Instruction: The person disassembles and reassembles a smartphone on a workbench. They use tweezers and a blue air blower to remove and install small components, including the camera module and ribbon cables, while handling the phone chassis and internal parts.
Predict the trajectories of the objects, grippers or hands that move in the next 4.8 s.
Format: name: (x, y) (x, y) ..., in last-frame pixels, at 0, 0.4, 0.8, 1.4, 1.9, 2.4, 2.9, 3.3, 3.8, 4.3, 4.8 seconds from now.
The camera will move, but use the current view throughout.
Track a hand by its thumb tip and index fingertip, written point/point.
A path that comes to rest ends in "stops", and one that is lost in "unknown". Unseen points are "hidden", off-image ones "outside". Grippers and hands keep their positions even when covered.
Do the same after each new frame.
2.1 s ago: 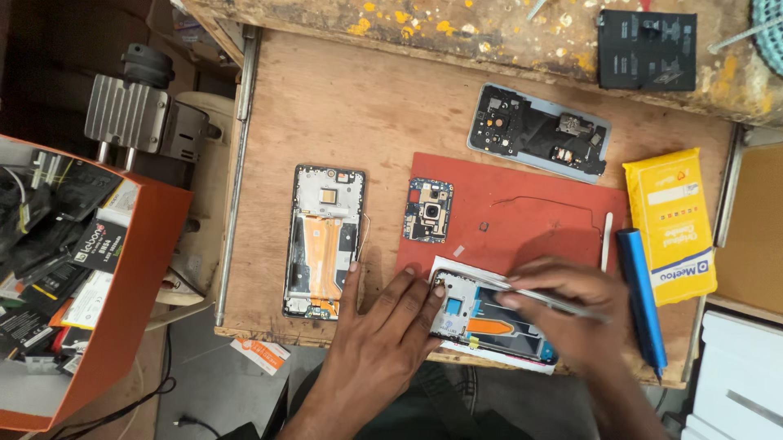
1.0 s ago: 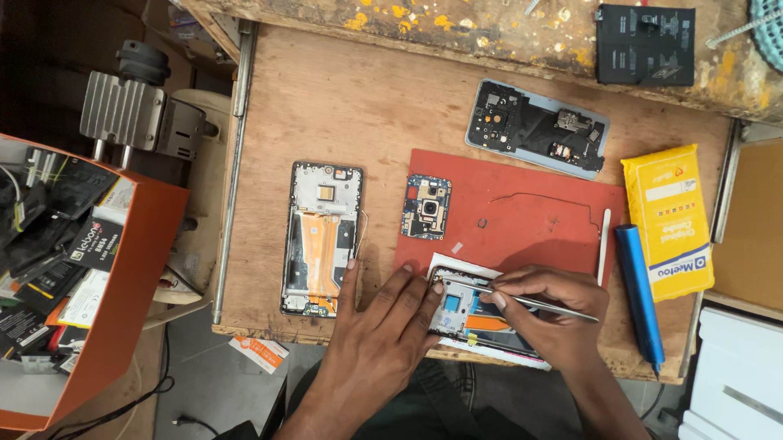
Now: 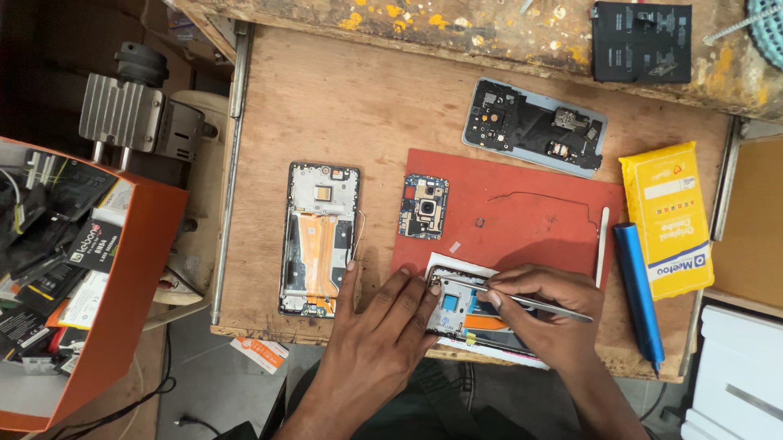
metal tweezers: (516, 299) (514, 296) (515, 296) (518, 300) (518, 301) (517, 301) (516, 301) (514, 299) (516, 299) (515, 299) (552, 273)
left hand: (435, 342)/(430, 290) (435, 341)/(430, 287) (434, 340)/(432, 288) (434, 341)/(432, 288) (433, 340)/(431, 290) (435, 340)/(433, 288) (435, 340)/(433, 287) (427, 336)/(428, 283) (433, 339)/(428, 289) (433, 339)/(428, 290) (429, 347)/(423, 310)
right hand: (492, 292)/(494, 287) (494, 292)/(494, 286) (493, 292)/(493, 287) (495, 294)/(498, 289) (493, 294)/(497, 288) (494, 296)/(495, 290) (491, 296)/(493, 289) (493, 295)/(494, 288) (493, 295)/(495, 288) (492, 297)/(494, 290) (540, 280)/(542, 266)

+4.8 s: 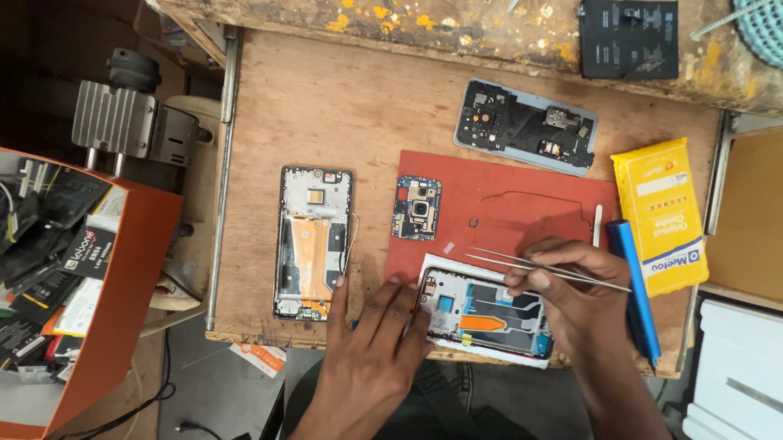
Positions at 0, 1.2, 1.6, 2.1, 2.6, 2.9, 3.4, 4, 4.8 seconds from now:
metal tweezers: (548, 270) (510, 288) (553, 268) (604, 251) (538, 253) stops
left hand: (426, 347)/(420, 309) (434, 356)/(426, 291) (432, 353)/(423, 295) (400, 333)/(377, 347) (393, 389)/(374, 377) (433, 428)/(419, 404) (442, 414)/(436, 380) (425, 401)/(398, 395) (408, 391)/(387, 383)
right hand: (537, 277)/(539, 263) (491, 285)/(488, 279) (540, 264)/(536, 252) (581, 267)/(597, 262) (535, 263)/(545, 246) (545, 261)/(547, 243) (474, 351)/(473, 326) (511, 295)/(510, 278) (469, 358)/(469, 332)

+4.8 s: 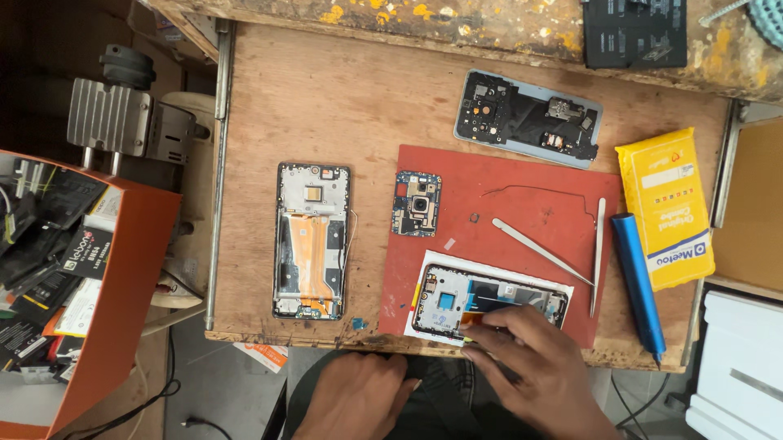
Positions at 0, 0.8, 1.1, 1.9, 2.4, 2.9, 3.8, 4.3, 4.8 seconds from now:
phone motherboard with camera module: (416, 203) (416, 203) (416, 203) (414, 201) (489, 264) (440, 301) stops
phone chassis with blue film and orange strip: (488, 303) (488, 303) (488, 303) (488, 303) (488, 303) (488, 303) (475, 309) stops
phone chassis with wide orange ribbon cable: (311, 241) (311, 241) (311, 241) (311, 241) (308, 238) (304, 226) stops
left hand: (410, 389)/(388, 381) (410, 390)/(387, 382) (411, 390)/(387, 382) (418, 379)/(399, 371) (393, 342)/(384, 326) (405, 355)/(398, 278) (414, 338)/(428, 259) (416, 337)/(426, 259) (422, 336)/(428, 260)
right hand: (470, 355)/(470, 329) (468, 351)/(471, 334) (487, 344)/(484, 327) (420, 240)/(426, 167) (485, 308)/(499, 227) (450, 341)/(461, 273) (443, 336)/(455, 274) (445, 336)/(454, 276) (442, 336)/(447, 274)

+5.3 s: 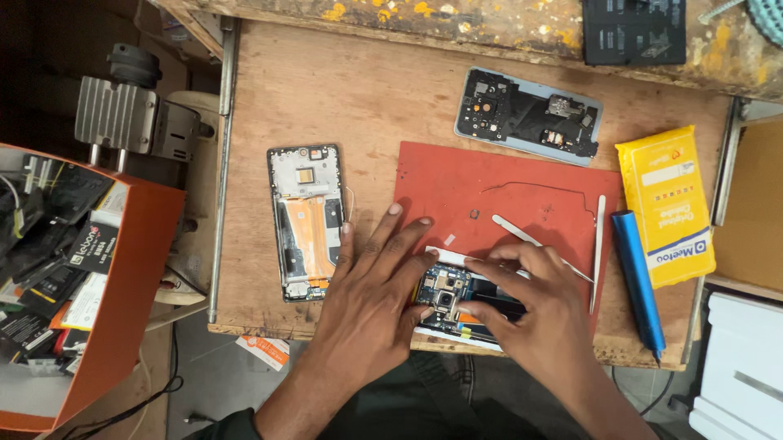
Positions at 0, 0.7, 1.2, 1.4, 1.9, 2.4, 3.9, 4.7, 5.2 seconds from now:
blue electric screwdriver: (637, 286) (637, 286) (637, 286) (637, 286) (637, 286) (629, 278) (633, 244) (485, 260) (529, 201)
phone chassis with blue film and orange strip: (483, 302) (483, 305) (480, 305) (481, 306) (500, 303) (484, 304) (497, 302) (489, 307) (495, 301)
left hand: (422, 312)/(430, 256) (434, 305)/(434, 257) (427, 304)/(432, 254) (428, 305)/(432, 255) (438, 332)/(439, 281) (429, 367)/(430, 304) (431, 354)/(438, 306) (439, 355)/(433, 305) (438, 355)/(431, 307)
right hand: (462, 309)/(468, 259) (466, 290)/(467, 262) (465, 286)/(468, 260) (468, 285)/(476, 260) (558, 257)/(567, 234) (630, 270)/(652, 260) (621, 257)/(638, 226) (474, 275)/(499, 279) (523, 233)/(525, 226)

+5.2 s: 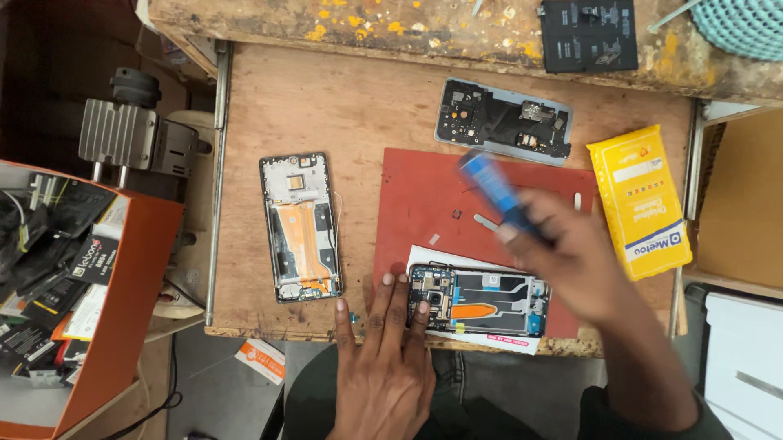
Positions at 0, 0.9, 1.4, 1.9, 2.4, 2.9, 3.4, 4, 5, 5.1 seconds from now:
blue electric screwdriver: (504, 203) (548, 194) (552, 223) (546, 251) (547, 249) (547, 251) (555, 248) (536, 287) (542, 298) (543, 299)
left hand: (427, 355)/(419, 309) (420, 358)/(418, 308) (417, 360)/(414, 304) (419, 344)/(415, 300) (412, 341)/(407, 292) (418, 362)/(417, 305) (422, 358)/(421, 305) (433, 338)/(418, 325) (432, 340)/(416, 332) (433, 339)/(416, 331)
right hand: (501, 234)/(504, 227) (512, 196)/(543, 185) (569, 223)/(561, 193) (572, 249)/(555, 230) (572, 247)/(555, 230) (575, 245)/(556, 227) (579, 246)/(565, 225) (556, 282)/(544, 262) (550, 305)/(544, 277) (549, 310)/(546, 280)

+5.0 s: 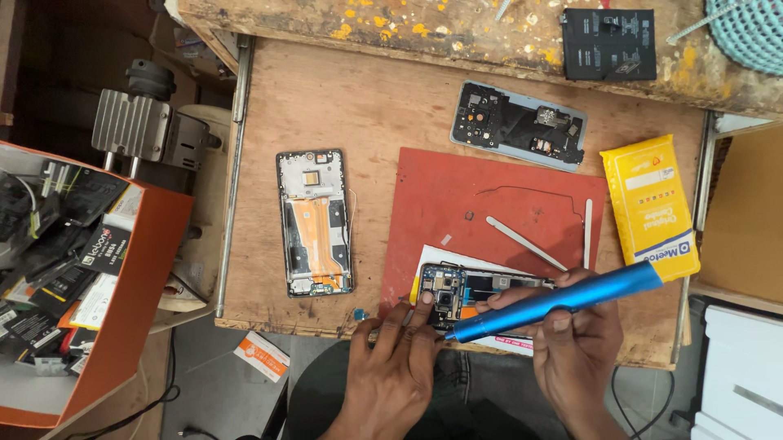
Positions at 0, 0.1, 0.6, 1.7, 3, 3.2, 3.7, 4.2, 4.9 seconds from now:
blue electric screwdriver: (554, 303) (555, 304) (622, 300) (546, 253) (481, 286) (485, 283) (482, 287) (553, 262) (612, 272)
phone chassis with blue film and orange strip: (485, 296) (485, 296) (485, 299) (488, 304) (472, 318) (474, 315) (473, 317) (490, 306) (495, 308)
left hand: (441, 342)/(425, 334) (441, 341)/(425, 333) (436, 351)/(433, 305) (453, 376)/(443, 308) (459, 379)/(441, 304) (460, 377)/(442, 304) (457, 379)/(441, 304) (455, 381)/(445, 306) (433, 343)/(443, 256)
right hand: (562, 310)/(555, 283) (561, 315)/(557, 286) (614, 317)/(613, 290) (518, 269)/(539, 236) (444, 295)/(465, 267) (447, 290)/(466, 263) (446, 298)/(458, 269) (508, 279)/(512, 249) (597, 270)/(623, 230)

